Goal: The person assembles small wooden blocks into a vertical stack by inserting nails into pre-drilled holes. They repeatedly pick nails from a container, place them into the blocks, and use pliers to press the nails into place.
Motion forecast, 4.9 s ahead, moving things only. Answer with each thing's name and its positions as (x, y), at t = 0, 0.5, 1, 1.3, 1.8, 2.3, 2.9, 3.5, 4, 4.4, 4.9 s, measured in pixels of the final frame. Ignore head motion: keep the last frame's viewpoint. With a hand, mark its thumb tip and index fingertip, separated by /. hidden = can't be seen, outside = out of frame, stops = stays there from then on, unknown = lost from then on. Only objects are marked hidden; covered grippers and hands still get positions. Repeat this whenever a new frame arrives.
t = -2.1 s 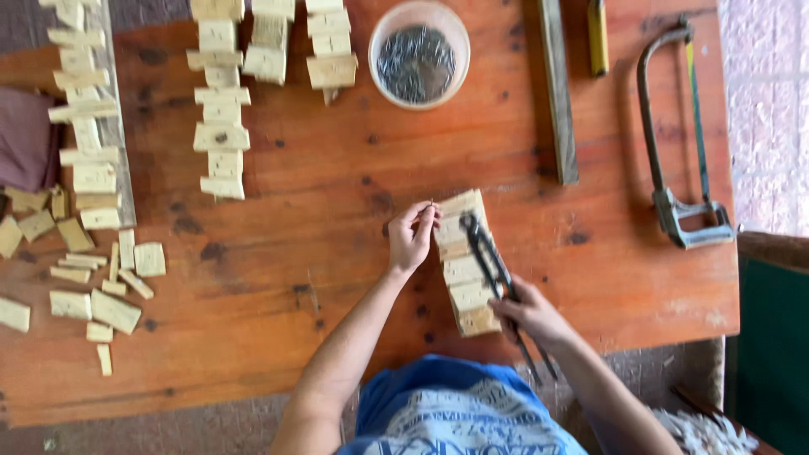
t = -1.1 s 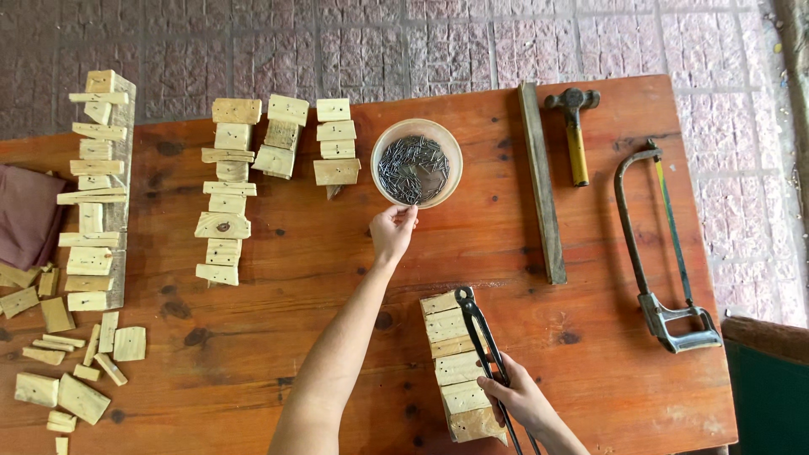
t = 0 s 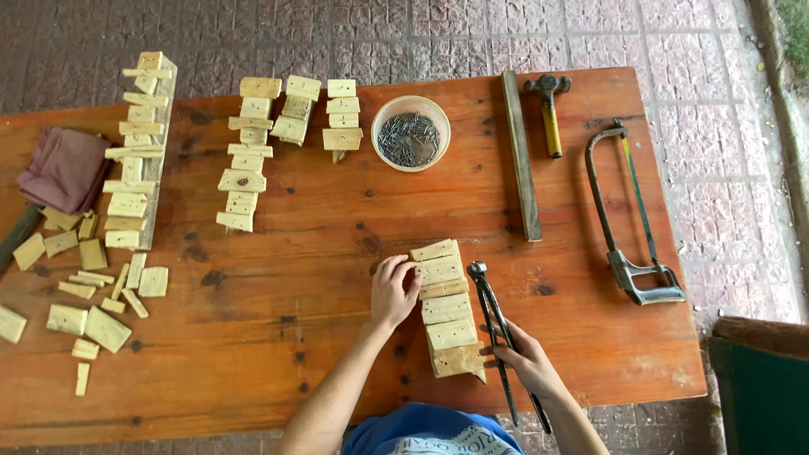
black long-handled pincers: (502, 339) (509, 356) (503, 366) (513, 353) (521, 335) (503, 320) (516, 310) (526, 316) (529, 328) (528, 336) (517, 332)
left hand: (420, 274)/(415, 265) (439, 309)/(437, 291) (439, 313)/(436, 296) (439, 300)/(436, 290) (448, 261)/(432, 244) stops
right hand: (494, 345)/(487, 320) (501, 361)/(496, 331) (494, 369)/(494, 341) (504, 357)/(499, 332) (514, 334)/(505, 317) (480, 313)/(483, 317) (499, 308)/(500, 314) (510, 312)/(502, 307) (519, 321)/(507, 309) (521, 332)/(504, 319) (499, 320)/(493, 311)

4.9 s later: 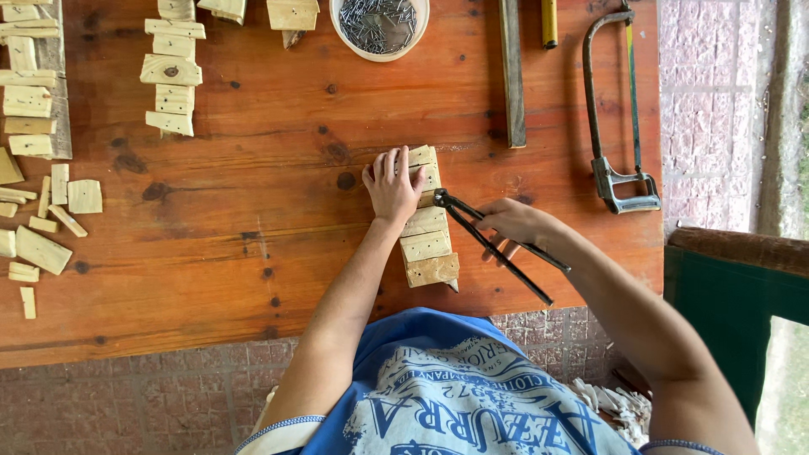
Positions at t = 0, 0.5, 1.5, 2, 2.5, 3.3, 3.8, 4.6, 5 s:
black long-handled pincers: (496, 238) (506, 228) (507, 237) (502, 223) (518, 210) (519, 228) (489, 207) (466, 203) (476, 216)
small steel nail: hidden hidden hidden hidden hidden (434, 181) (397, 132) (378, 47) hidden
left hand: (422, 168)/(406, 148) (422, 167)/(405, 147) (422, 167)/(405, 147) (422, 167)/(406, 147) (421, 167)/(405, 146) (434, 181)/(437, 176) (391, 135)/(394, 135) (380, 55)/(377, 49) (372, 157)/(375, 153)
right hand: (477, 226)/(471, 217) (487, 221)/(491, 229) (496, 233)/(485, 222) (485, 218)/(479, 217) (506, 205)/(495, 203) (518, 226)/(495, 210) (483, 204)/(472, 188) (458, 212)/(446, 189) (472, 227)/(459, 204)

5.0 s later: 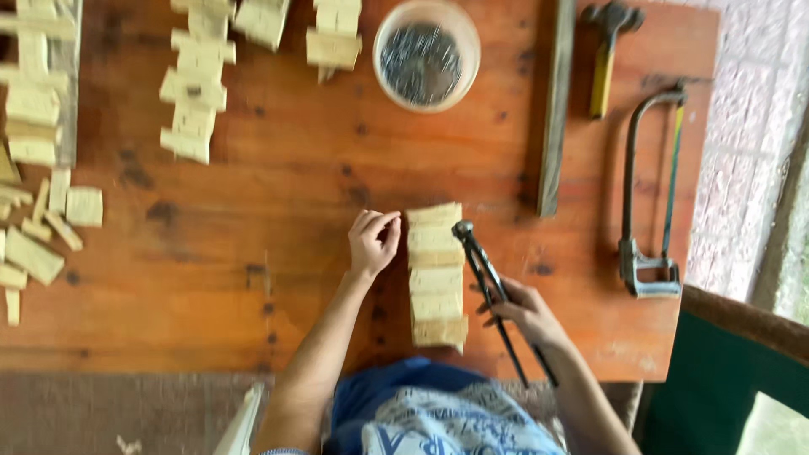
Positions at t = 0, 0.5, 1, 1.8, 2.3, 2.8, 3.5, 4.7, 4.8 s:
black long-handled pincers: (497, 297) (490, 324) (481, 312) (507, 288) (494, 306) (495, 302) (485, 316) (494, 323) (497, 330)
left hand: (397, 217)/(400, 213) (414, 276)/(414, 266) (414, 275)/(413, 265) (412, 274)/(413, 264) (414, 274)/(414, 262) (412, 273)/(414, 262) (412, 265)/(412, 255) (416, 246)/(414, 245) (413, 243)/(412, 240)
right hand: (492, 310)/(480, 280) (479, 324)/(466, 305) (459, 304)/(461, 309) (490, 287)/(473, 276) (472, 299)/(461, 290) (476, 298)/(465, 286) (467, 309)/(459, 287) (481, 318)/(472, 294) (482, 324)/(472, 303)

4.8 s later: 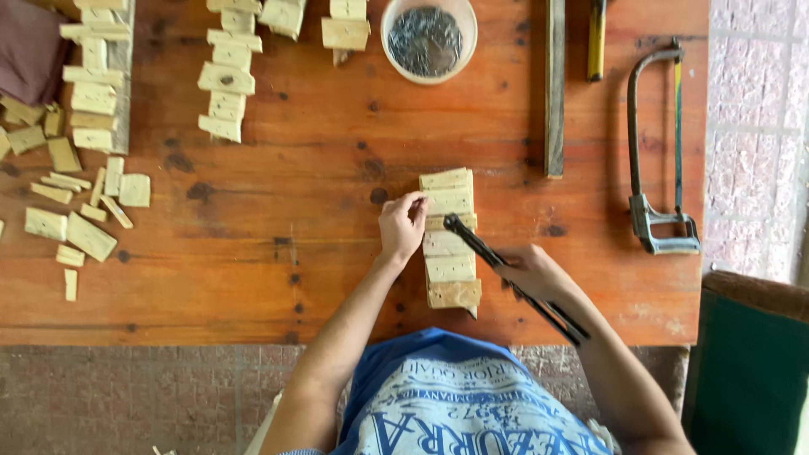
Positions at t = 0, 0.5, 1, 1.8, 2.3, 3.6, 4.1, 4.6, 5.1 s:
black long-handled pincers: (512, 276) (492, 247) (487, 214) (514, 243) (529, 261) (555, 210) (553, 234) (572, 251) (557, 270)
small steel nail: (426, 196) (423, 121) (420, 58) hidden hidden hidden hidden hidden hidden
left hand: (428, 200)/(426, 197) (417, 125)/(419, 122) (420, 66)/(418, 61) (440, 169)/(440, 161) (470, 238)/(461, 210) (460, 231)/(460, 207) (463, 230)/(461, 207) (463, 229)/(458, 208) (468, 206)/(474, 201)
right hand: (497, 269)/(487, 254) (483, 239)/(476, 229) (479, 207)/(469, 201) (507, 238)/(502, 219) (516, 247)/(508, 232) (527, 204)/(527, 211) (537, 220)/(524, 219) (559, 239)/(542, 233) (551, 261)/(526, 245)

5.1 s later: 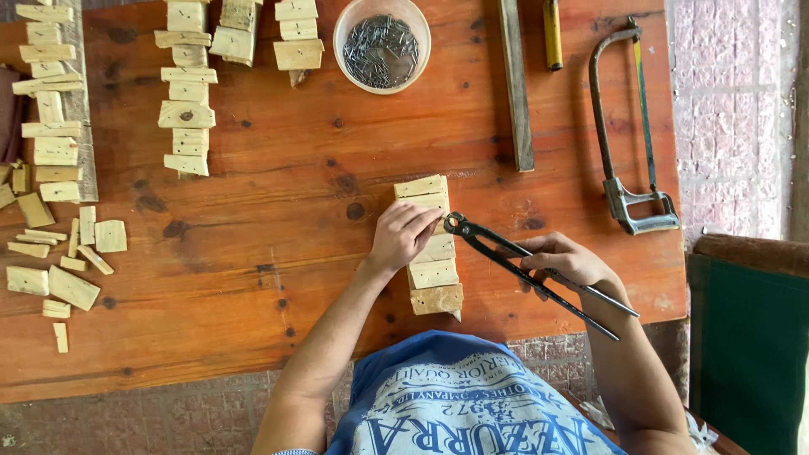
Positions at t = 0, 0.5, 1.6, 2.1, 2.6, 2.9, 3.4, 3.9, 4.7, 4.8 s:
black long-handled pincers: (533, 272) (502, 259) (465, 233) (470, 243) (482, 248) (477, 234) (457, 226) (477, 216) (463, 208) (463, 207)
small steel nail: (444, 216) (409, 197) (375, 80) hidden hidden hidden hidden hidden hidden hidden
left hand: (439, 218)/(445, 212) (407, 204)/(410, 199) (374, 86)/(374, 79) (375, 152)/(379, 147) (405, 215)/(395, 200) stops
right hand: (526, 264)/(501, 250) (490, 253)/(469, 235) (455, 232)/(437, 226) (465, 245)/(449, 230) (465, 242)/(453, 229) (452, 226)/(448, 229) (429, 218)/(437, 225) (454, 212)/(456, 219) (437, 202)/(444, 210) (435, 201)/(439, 208)

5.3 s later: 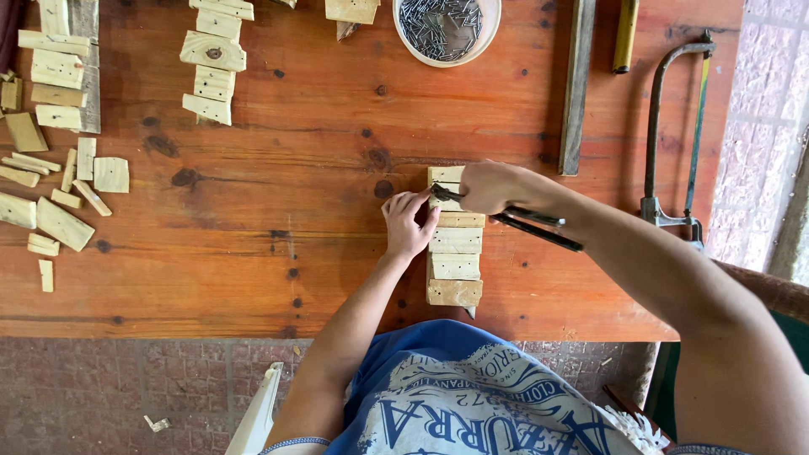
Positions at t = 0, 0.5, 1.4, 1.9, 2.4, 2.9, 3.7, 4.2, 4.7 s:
black long-handled pincers: (503, 214) (519, 210) (527, 217) (504, 234) (538, 219) (541, 268) (525, 273) (527, 278) (528, 269)
small steel nail: hidden hidden hidden hidden hidden (470, 188) (441, 72) hidden hidden
left hand: (438, 209)/(431, 193) (437, 207)/(430, 192) (437, 208)/(431, 191) (437, 208)/(431, 191) (434, 209)/(428, 190) (463, 194)/(469, 186) (436, 81)/(441, 85) (426, 74)/(428, 93) (424, 216)/(416, 223)
right hand: (475, 199)/(476, 208) (486, 205)/(476, 201) (504, 206)/(490, 206) (475, 218)/(483, 230) (516, 204)/(506, 204) (535, 264)/(512, 238) (517, 263)/(505, 243) (518, 269)/(508, 246) (522, 261)/(519, 234)

